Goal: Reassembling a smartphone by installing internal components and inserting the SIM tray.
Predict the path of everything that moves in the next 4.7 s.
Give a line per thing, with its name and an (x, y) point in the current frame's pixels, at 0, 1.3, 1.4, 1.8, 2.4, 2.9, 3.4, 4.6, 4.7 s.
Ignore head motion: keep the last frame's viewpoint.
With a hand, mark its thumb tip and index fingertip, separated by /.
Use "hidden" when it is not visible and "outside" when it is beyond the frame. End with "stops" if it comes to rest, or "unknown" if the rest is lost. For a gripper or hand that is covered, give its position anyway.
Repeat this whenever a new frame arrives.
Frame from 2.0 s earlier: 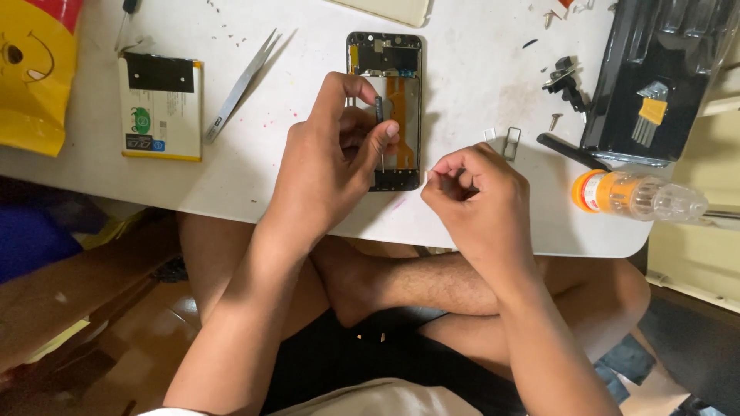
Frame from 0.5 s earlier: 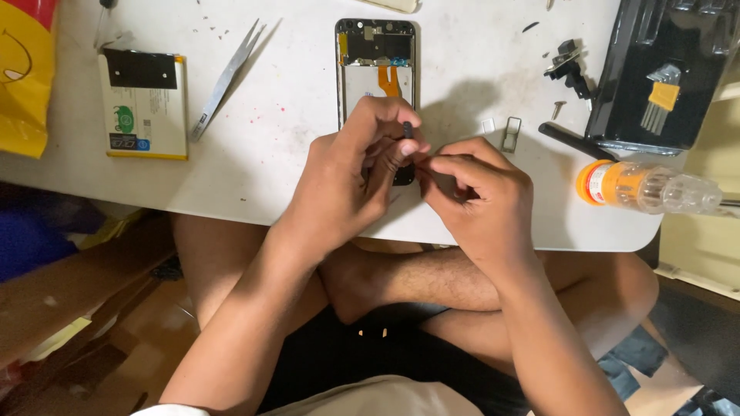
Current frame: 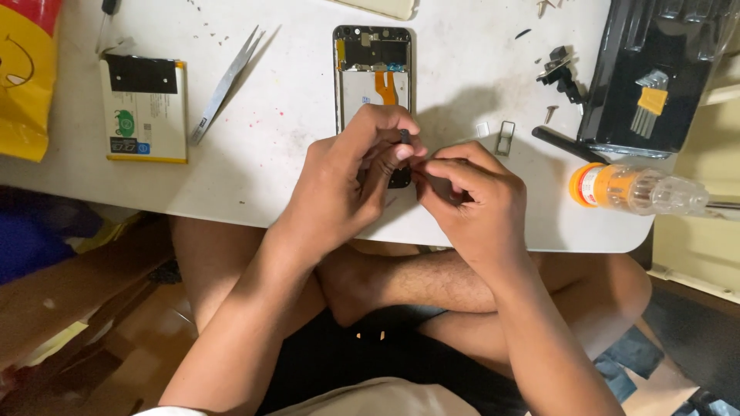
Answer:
small black precision screwdriver: (405, 140) (418, 154) (423, 151) (415, 138) (309, 104) (290, 104) stops
silver metal tweezers: (225, 87) (225, 87) (225, 87) (225, 87) (225, 87) (248, 62) (342, 140) (386, 177) (386, 178)
left hand: (402, 153)/(409, 130) (417, 170)/(411, 112) (415, 173)/(413, 108) (414, 162)/(414, 109) (315, 124)/(299, 90) (256, 71)/(245, 52) (336, 163)/(354, 127) (372, 200)/(375, 173) (372, 200)/(376, 174)
right hand: (421, 181)/(424, 167) (425, 152)/(422, 143) (425, 156)/(422, 136) (441, 161)/(438, 122) (426, 170)/(416, 152) (442, 149)/(435, 135) (435, 151)/(429, 131) (421, 156)/(407, 135) (421, 157)/(407, 135)

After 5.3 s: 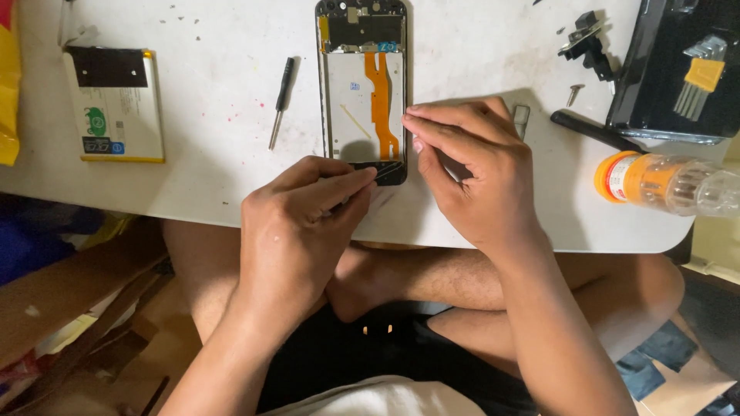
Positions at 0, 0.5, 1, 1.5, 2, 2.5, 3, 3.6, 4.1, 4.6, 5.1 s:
small black precision screwdriver: (282, 101) (282, 101) (282, 101) (282, 101) (282, 101) (282, 101) (282, 101) (282, 101) (284, 84) (279, 127) (356, 144)
silver metal tweezers: (371, 177) (356, 169) (62, 17) outside (51, 22) (255, 151) (265, 133) (195, 83) (196, 97) stops
opened smartphone with orange flex cable: (362, 92) (362, 92) (362, 92) (362, 92) (343, 65) (321, 84) (340, 95) (342, 87) (343, 87) (342, 85) (334, 84)
left hand: (364, 193)/(368, 168) (349, 186)/(352, 159) (137, 51)/(109, 25) (140, 50)/(119, 23) (138, 61)/(102, 24) (294, 133)/(286, 114) (266, 137)/(261, 118) (218, 85)/(203, 58) (277, 110)/(273, 78) (286, 137)/(289, 125) (359, 164)/(361, 127)
right hand: (421, 144)/(401, 122) (421, 147)/(401, 123) (369, 130)/(348, 99) (252, 117)/(220, 71) (301, 134)/(277, 83) (377, 155)/(369, 114) (388, 181)/(377, 128) (385, 167)/(373, 140) (386, 180)/(380, 139) (392, 179)/(383, 137) (393, 185)/(388, 158)

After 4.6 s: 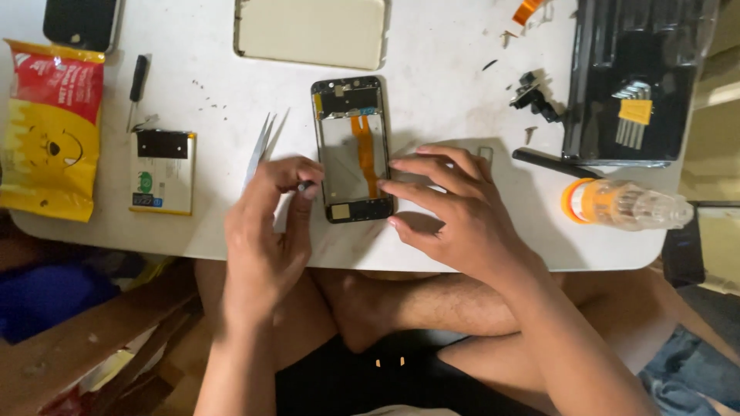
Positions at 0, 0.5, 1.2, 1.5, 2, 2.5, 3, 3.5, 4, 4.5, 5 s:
small black precision screwdriver: (305, 185) (361, 193) (367, 200) (372, 207) (368, 200) (363, 193) (376, 204) (388, 215) hidden hidden hidden
left hand: (310, 191)/(312, 183) (366, 209)/(366, 182) (367, 212)/(373, 187) (373, 215)/(382, 197) (381, 236)/(401, 204) (373, 206)/(366, 177) (384, 223)/(393, 191) (380, 228)/(390, 214) (391, 219)/(388, 207) (382, 216)/(384, 205) (393, 217)/(384, 209)
right hand: (395, 220)/(386, 187) (396, 225)/(391, 203) (396, 222)/(385, 197) (396, 224)/(391, 205) (392, 226)/(384, 198) (397, 225)/(396, 208) (394, 228)/(395, 209) (389, 230)/(398, 196) (389, 215)/(382, 206) (378, 209)/(374, 204) (385, 214)/(374, 205)

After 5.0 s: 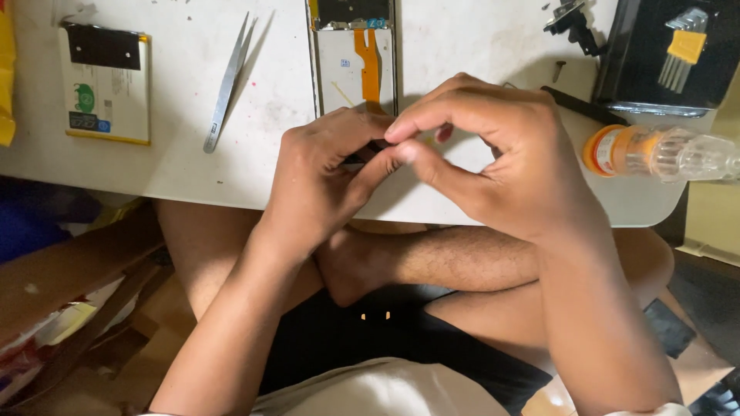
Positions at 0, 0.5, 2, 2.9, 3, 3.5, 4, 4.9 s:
small black precision screwdriver: hidden hidden (343, 98) (378, 125) (383, 128) (408, 139) (429, 136) (439, 126)
opened smartphone with orange flex cable: (354, 64) (354, 64) (375, 70) (353, 61) (352, 61) (352, 62) (361, 42) (382, 26)
left hand: (411, 157)/(401, 147) (401, 152)/(400, 148) (368, 119)/(358, 92) (380, 143)/(391, 129) (382, 145)/(398, 131) (392, 153)/(414, 136) (430, 139)/(435, 134) (434, 148)/(441, 147)
right hand: (405, 153)/(395, 139) (398, 145)/(394, 129) (400, 177)/(396, 136) (401, 158)/(396, 114) (397, 155)/(391, 101) (409, 158)/(398, 125) (410, 144)/(402, 114) (422, 133)/(444, 111)

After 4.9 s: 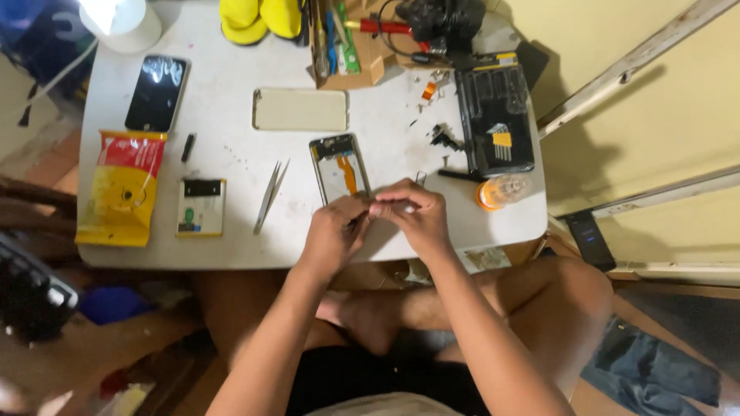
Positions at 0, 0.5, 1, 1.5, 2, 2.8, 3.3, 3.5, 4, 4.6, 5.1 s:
small black precision screwdriver: (371, 202) (375, 201) (370, 206) (364, 211) (359, 217) (359, 206) (362, 214) (363, 213) (366, 216) (372, 201) (377, 204)
left hand: (373, 214)/(376, 213) (363, 205)/(380, 198) (359, 207)/(381, 196) (382, 212)/(386, 201) (381, 209)/(383, 194) (379, 207)/(378, 188) (381, 210)/(381, 192) (382, 210)/(383, 193) (384, 212)/(384, 196) (379, 211)/(383, 185) (377, 203)/(386, 188)
right hand: (368, 210)/(376, 199) (368, 201)/(375, 195) (370, 206)/(375, 202) (376, 218)/(382, 215) (357, 279)/(367, 290) (382, 298)/(391, 302) (402, 306)/(409, 297) (405, 311)/(404, 304) (402, 284)/(406, 291) (387, 201)/(377, 199) (387, 221)/(380, 184)

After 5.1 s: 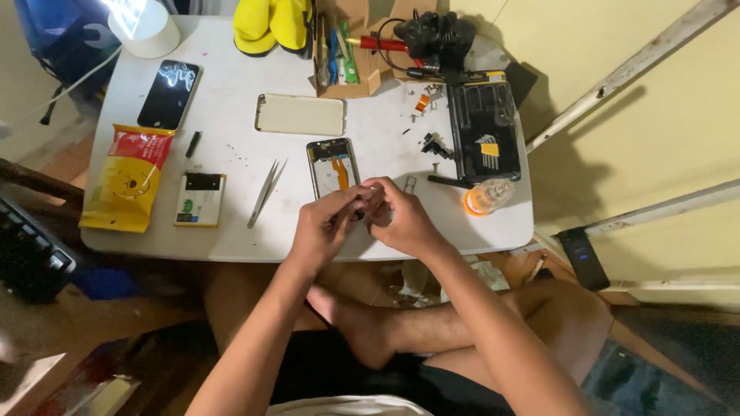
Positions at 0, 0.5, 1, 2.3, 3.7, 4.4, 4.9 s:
left hand: (359, 204)/(368, 189) (354, 203)/(364, 187) (366, 209)/(375, 195) (367, 213)/(368, 209) (368, 217)/(365, 202) (371, 219)/(366, 211) (371, 220)/(367, 209)
right hand: (371, 224)/(364, 188) (373, 219)/(365, 186) (375, 199)/(375, 193) (368, 203)/(362, 196) (364, 208)/(358, 192) stops

